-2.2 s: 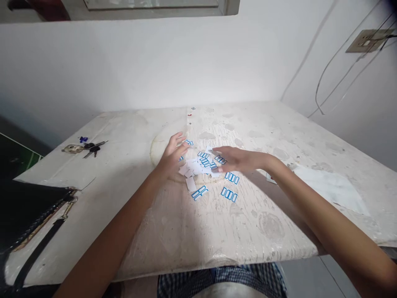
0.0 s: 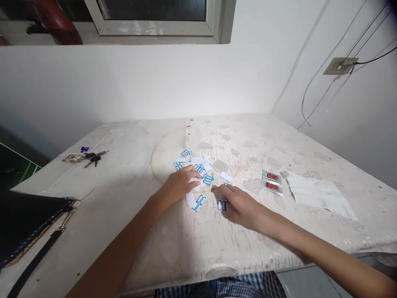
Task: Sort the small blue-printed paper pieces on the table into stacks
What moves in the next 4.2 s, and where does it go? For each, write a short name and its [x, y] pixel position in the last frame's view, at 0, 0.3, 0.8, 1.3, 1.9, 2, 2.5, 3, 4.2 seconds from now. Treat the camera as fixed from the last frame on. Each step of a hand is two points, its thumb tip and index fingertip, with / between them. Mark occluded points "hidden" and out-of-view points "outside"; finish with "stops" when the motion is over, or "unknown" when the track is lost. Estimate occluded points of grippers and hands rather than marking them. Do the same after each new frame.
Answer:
blue-printed paper piece: [223, 205] [229, 190] [229, 184] [229, 181] [225, 177] [225, 177] [217, 175] hidden hidden
left hand: [199, 181]/[201, 180] [195, 175]/[197, 171] [203, 208]/[200, 196] [190, 208]/[198, 204] [187, 214]/[197, 206] [183, 214]/[195, 206] [188, 201]/[198, 202] [179, 191]/[180, 198] [199, 203]/[188, 203]
right hand: [229, 208]/[214, 196] [222, 164]/[217, 149] [229, 186]/[214, 176] [231, 184]/[220, 182] [230, 174]/[223, 177] [230, 173]/[224, 176] [217, 170]/[216, 171] [211, 163]/[202, 158] [204, 206]/[202, 200]

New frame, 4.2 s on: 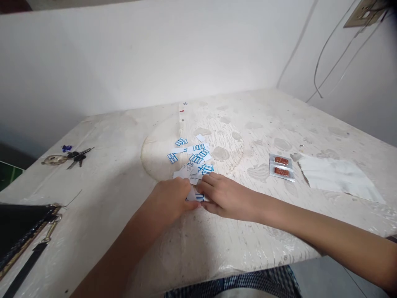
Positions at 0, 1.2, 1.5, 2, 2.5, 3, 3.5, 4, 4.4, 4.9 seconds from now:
blue-printed paper piece: [200, 196] [196, 198] [194, 197] [194, 198] [195, 199] [198, 194] [201, 178] hidden hidden hidden
left hand: [197, 200]/[185, 201] [189, 192]/[186, 198] [188, 195]/[187, 198] [188, 196]/[189, 197] [188, 200]/[189, 201] [191, 197]/[187, 201] [197, 181]/[187, 192] [191, 191]/[187, 158] [191, 175]/[194, 168] [180, 147]/[181, 141]
right hand: [203, 204]/[200, 196] [201, 203]/[200, 198] [205, 202]/[200, 201] [203, 200]/[214, 207] [205, 204]/[199, 199] [206, 201]/[197, 197] [204, 179]/[205, 183] [207, 174]/[205, 148] [199, 177]/[190, 163] [205, 143]/[198, 130]

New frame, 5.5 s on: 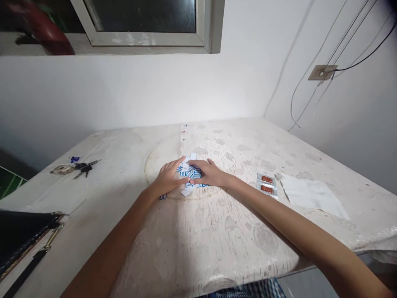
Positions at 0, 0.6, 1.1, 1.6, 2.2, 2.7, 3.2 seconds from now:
pile of blue-printed paper pieces: [190, 174] [193, 176] [193, 175] [192, 175] [193, 180] [193, 177] [192, 165]
left hand: [189, 179]/[185, 158] [180, 167]/[185, 167] [185, 165]/[182, 155] [194, 177]/[193, 161] [187, 169]/[189, 169] [193, 169]/[188, 161] [193, 159]/[190, 151]
right hand: [191, 183]/[187, 163] [203, 163]/[196, 162] [198, 163]/[196, 156] [197, 178]/[188, 164] [196, 171]/[190, 164] [193, 173]/[188, 162] [194, 166]/[191, 144]

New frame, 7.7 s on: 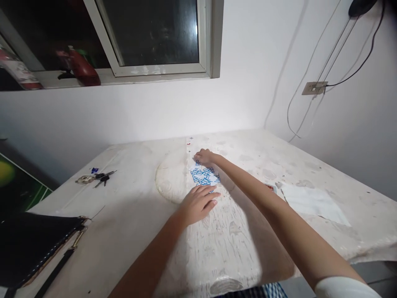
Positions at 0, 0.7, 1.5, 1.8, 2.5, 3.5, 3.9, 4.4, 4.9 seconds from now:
pile of blue-printed paper pieces: [204, 175] [204, 184] [201, 184] [203, 182] stops
left hand: [216, 202]/[223, 197] [194, 185]/[195, 187] [201, 190]/[203, 190] [193, 183]/[195, 177] [196, 187]/[192, 178] [200, 188]/[197, 183] [198, 185]/[196, 185] [196, 180]/[196, 186] [205, 186]/[204, 191]
right hand: [195, 160]/[196, 159] [200, 171]/[206, 181] [208, 192]/[203, 183] [217, 180]/[213, 175] [205, 195]/[200, 182] [216, 182]/[212, 179] [216, 181]/[212, 179] [216, 182]/[211, 179] [211, 182]/[208, 181]

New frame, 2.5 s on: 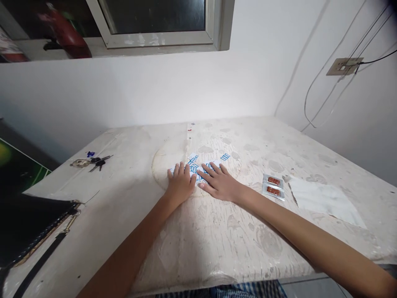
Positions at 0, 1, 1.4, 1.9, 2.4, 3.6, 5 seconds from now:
blue-printed paper piece: hidden hidden hidden hidden [204, 174] [205, 186] [206, 187]
left hand: [193, 176]/[189, 166] [197, 178]/[194, 172] [195, 174]/[193, 174] [193, 169]/[193, 175] [202, 176]/[201, 181] [199, 187]/[198, 192] [201, 188]/[199, 193]
right hand: [202, 185]/[197, 171] [215, 172]/[211, 168] [215, 171]/[211, 168] [214, 172]/[210, 169] [209, 172]/[206, 171] [223, 184]/[216, 189] [219, 186]/[209, 182]

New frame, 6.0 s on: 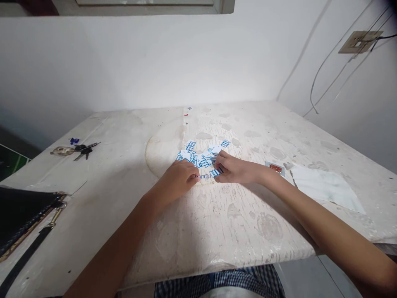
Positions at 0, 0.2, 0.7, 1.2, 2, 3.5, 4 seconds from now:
blue-printed paper piece: [216, 172] [217, 172] [216, 168] [216, 164] [203, 171] stops
right hand: [219, 180]/[219, 173] [220, 181]/[219, 172] [225, 172]/[220, 175] [220, 168]/[210, 167] [204, 178]/[207, 170] [207, 179]/[209, 181] [208, 174]/[206, 174]

